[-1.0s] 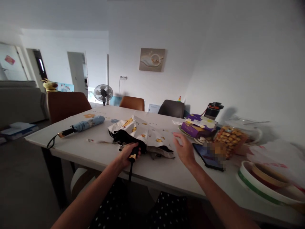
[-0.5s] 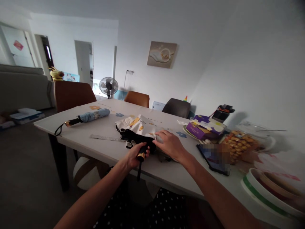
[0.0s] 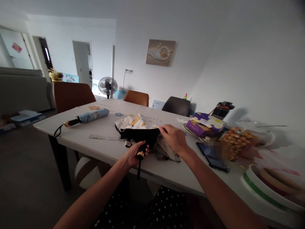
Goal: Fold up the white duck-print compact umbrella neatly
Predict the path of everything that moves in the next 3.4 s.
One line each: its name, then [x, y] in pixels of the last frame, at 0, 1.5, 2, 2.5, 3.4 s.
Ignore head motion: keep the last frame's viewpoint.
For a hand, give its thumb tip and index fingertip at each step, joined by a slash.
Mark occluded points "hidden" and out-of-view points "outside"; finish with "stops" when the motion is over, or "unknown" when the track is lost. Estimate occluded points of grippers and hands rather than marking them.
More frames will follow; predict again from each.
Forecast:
left hand: [146, 141]/[146, 143] [151, 143]/[152, 146] [155, 147]/[154, 148] [153, 145]/[153, 147] [154, 143]/[152, 147]
right hand: [161, 128]/[160, 129] [154, 139]/[150, 137] [142, 134]/[144, 129] [140, 119]/[139, 121] [165, 142]/[162, 138]

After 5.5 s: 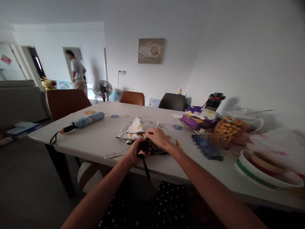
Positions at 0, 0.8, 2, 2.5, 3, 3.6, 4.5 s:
white duck-print compact umbrella: [141, 133] [143, 133] [149, 133] stops
left hand: [146, 139]/[149, 141] [148, 141]/[149, 145] [147, 140]/[149, 144] [149, 141]/[150, 146] [147, 146]/[145, 148] [149, 144]/[146, 148] [145, 140]/[148, 142]
right hand: [147, 134]/[146, 139] [157, 134]/[154, 131] [170, 124]/[171, 125] [160, 108]/[161, 109] [157, 109]/[160, 113] [148, 110]/[150, 113] [159, 120]/[160, 123]

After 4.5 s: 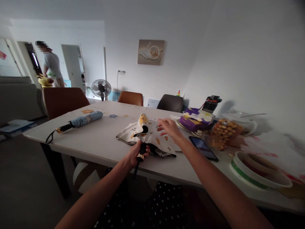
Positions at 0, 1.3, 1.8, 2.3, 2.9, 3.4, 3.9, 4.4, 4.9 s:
white duck-print compact umbrella: [147, 134] [145, 134] [145, 135] [151, 136] [149, 134] [141, 130] [137, 131] [138, 131] [139, 132]
left hand: [143, 140]/[146, 143] [148, 141]/[150, 145] [145, 141]/[149, 144] [151, 141]/[151, 143] [143, 138]/[144, 142] [142, 138]/[142, 141] [140, 134]/[143, 140] [142, 138]/[142, 143] [142, 138]/[142, 143]
right hand: [158, 121]/[159, 123] [145, 117]/[143, 116] [156, 121]/[154, 120] unknown

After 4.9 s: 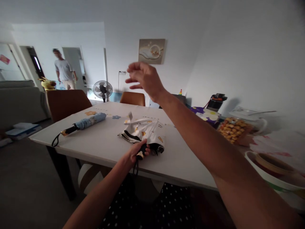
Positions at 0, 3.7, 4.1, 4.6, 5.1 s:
white duck-print compact umbrella: [144, 133] [149, 129] [147, 128] [145, 130] [145, 130]
right hand: [133, 75]/[129, 74] [175, 127]/[177, 125] [158, 130]/[163, 126] [171, 131]/[174, 126] [163, 120]/[159, 118]

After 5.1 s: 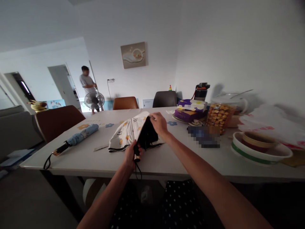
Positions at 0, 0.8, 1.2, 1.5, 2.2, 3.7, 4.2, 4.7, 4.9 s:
white duck-print compact umbrella: [135, 132] [132, 136] [133, 135] [134, 135] [136, 135] [138, 134] stops
right hand: [150, 119]/[146, 118] [121, 122]/[120, 116] [138, 142]/[135, 133] [136, 140]/[136, 137] [139, 140]/[138, 143] [151, 131]/[150, 132] [150, 134]/[150, 134] [152, 130]/[149, 133] [151, 131]/[147, 132]

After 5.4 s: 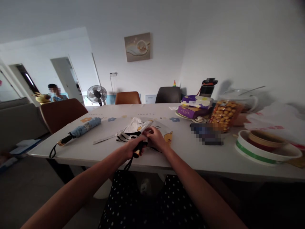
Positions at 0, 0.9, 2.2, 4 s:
white duck-print compact umbrella: [142, 132] [150, 133] [150, 128] [149, 126]
left hand: [145, 137]/[146, 142] [151, 141]/[150, 146] [146, 134]/[147, 138] [149, 135]/[149, 139]
right hand: [144, 132]/[145, 131] [140, 116]/[141, 115] [165, 122]/[167, 127] [147, 117]/[149, 113]

